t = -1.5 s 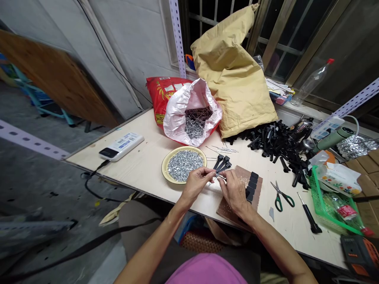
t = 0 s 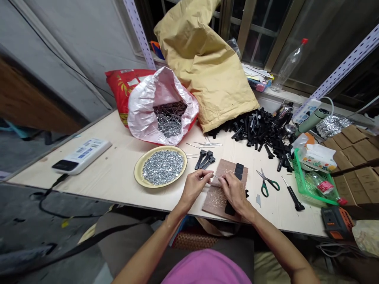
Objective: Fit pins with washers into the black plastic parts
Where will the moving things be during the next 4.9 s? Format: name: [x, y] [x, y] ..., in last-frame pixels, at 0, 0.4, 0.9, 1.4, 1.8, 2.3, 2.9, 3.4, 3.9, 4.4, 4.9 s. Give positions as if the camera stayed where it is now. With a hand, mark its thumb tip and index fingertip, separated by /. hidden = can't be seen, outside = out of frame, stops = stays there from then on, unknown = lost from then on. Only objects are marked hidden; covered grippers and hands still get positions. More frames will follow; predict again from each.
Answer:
black plastic part with metal pin: [219, 177] [221, 178] [223, 180] [225, 181] [224, 180] [224, 180] [227, 182] [220, 186] [217, 187] [223, 184] [224, 185]
left hand: [214, 173]/[213, 175] [219, 174]/[216, 175] [220, 175]/[217, 175] [219, 174]/[217, 175] [220, 174]/[218, 177] [222, 172]/[219, 172] [221, 169]/[220, 164] [226, 172]/[227, 172] [227, 176]/[228, 173] [231, 182]/[233, 179] [230, 182]/[232, 178]
right hand: [220, 177]/[218, 181] [223, 179]/[221, 181] [225, 179]/[222, 181] [221, 180]/[220, 181] [222, 180]/[222, 183] [223, 178]/[222, 182] [225, 171]/[223, 172] [225, 168]/[228, 164] [231, 167]/[227, 167] [234, 176]/[230, 177] [236, 176]/[230, 177]

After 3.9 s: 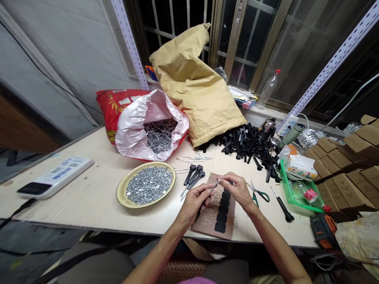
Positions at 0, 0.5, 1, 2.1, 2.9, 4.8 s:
black plastic part with metal pin: [204, 200] [211, 197] [211, 199] [199, 220] [201, 217] [220, 197]
left hand: [214, 189]/[216, 185] [218, 195]/[221, 192] [217, 195]/[220, 191] [217, 197]/[223, 193] [219, 198]/[224, 194] [225, 199]/[228, 197]
right hand: [218, 180]/[214, 180] [221, 188]/[217, 189] [222, 188]/[218, 190] [223, 190]/[218, 191] [226, 192]/[220, 192] [230, 194]/[223, 194]

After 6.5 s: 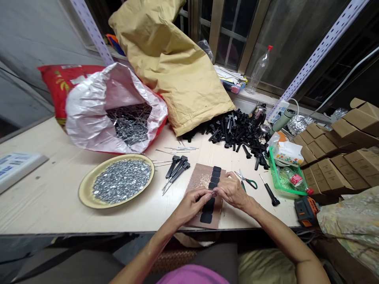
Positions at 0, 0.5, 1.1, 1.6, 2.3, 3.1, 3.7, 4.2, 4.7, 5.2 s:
black plastic part with metal pin: [208, 196] [208, 204] [226, 175] [220, 186] [214, 195] [231, 248] hidden hidden hidden hidden
black plastic part with metal pin: [180, 171] [180, 171] [180, 171] [180, 171] [180, 171] [180, 171] [179, 171] [170, 205] [181, 193] [182, 189]
left hand: [214, 194]/[217, 196] [212, 181]/[215, 181] [201, 184]/[200, 176] [199, 183]/[196, 174] [198, 183]/[193, 174] unknown
right hand: [216, 188]/[218, 194] [209, 190]/[205, 190] [228, 174]/[226, 176] [225, 185]/[223, 188] [219, 188]/[217, 194] [211, 232]/[215, 238] [205, 231]/[199, 240] [177, 211]/[163, 210] [181, 195]/[172, 191] [171, 186]/[163, 186]

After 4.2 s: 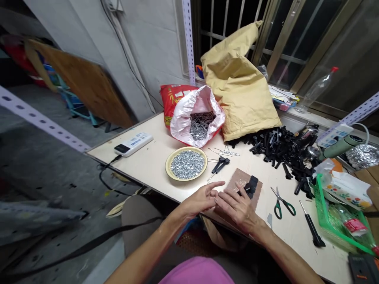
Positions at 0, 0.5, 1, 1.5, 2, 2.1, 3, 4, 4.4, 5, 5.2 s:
black plastic part with metal pin: [218, 197] [228, 191] [228, 188] [217, 177] [222, 177] [222, 178] [236, 191] [238, 193] [252, 198] [250, 217] [261, 191]
left hand: [222, 201]/[224, 183] [192, 166]/[194, 168] [190, 164]/[193, 167] [202, 165]/[200, 165] [211, 167]/[209, 168] [212, 168]/[210, 169] [230, 180]/[228, 179] [233, 183]/[231, 181] [232, 182]/[232, 179] [233, 197]/[238, 190] [232, 196]/[237, 189]
right hand: [224, 204]/[214, 199] [229, 192]/[222, 187] [222, 182]/[215, 181] [210, 174]/[202, 167] [218, 176]/[211, 169] [219, 176]/[213, 171] [233, 185]/[229, 190] [236, 189]/[232, 191] [250, 193]/[246, 192] [252, 206]/[248, 210] [256, 196]/[251, 201]

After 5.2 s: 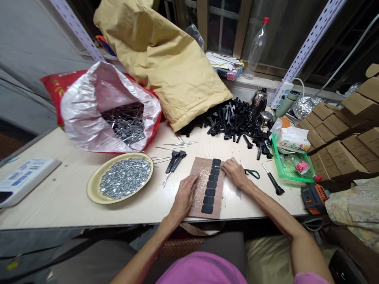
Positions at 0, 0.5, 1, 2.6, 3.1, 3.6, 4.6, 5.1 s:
black plastic part with metal pin: [224, 168] [215, 196] [217, 193] hidden hidden hidden hidden hidden
black plastic part with metal pin: [178, 159] [178, 159] [178, 159] [205, 189] [216, 227] [225, 231] [218, 222] [203, 193]
left hand: [195, 185]/[200, 176] [192, 185]/[200, 176] [193, 186]/[200, 177] [131, 187]/[142, 190] [190, 246]/[195, 241] unknown
right hand: [219, 175]/[217, 181] [213, 190]/[213, 197] [214, 192]/[213, 198] [176, 201]/[166, 199] [201, 235]/[194, 233] [210, 235]/[204, 231] [199, 237]/[197, 231] [175, 205]/[164, 201]

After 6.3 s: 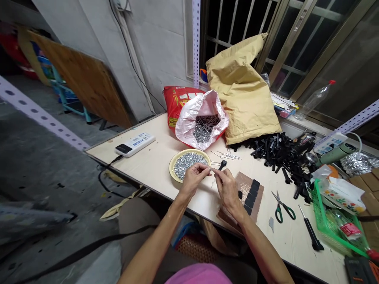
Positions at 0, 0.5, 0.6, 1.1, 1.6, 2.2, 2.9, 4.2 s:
black plastic part with metal pin: [220, 175] [239, 190] [242, 193] [244, 196] [244, 197] [244, 198] [243, 199] [244, 208]
left hand: [213, 168]/[209, 169] [231, 182]/[230, 183] [234, 184]/[232, 185] [237, 188]/[235, 190] [240, 190]/[236, 195] [238, 190]/[234, 196] [238, 191]/[232, 199] [241, 196]/[234, 203]
right hand: [215, 174]/[210, 170] [233, 187]/[231, 187] [236, 189]/[234, 189] [238, 192]/[236, 195] [241, 194]/[239, 199] [240, 195]/[239, 197] [240, 197]/[239, 200] [243, 200]/[240, 210]

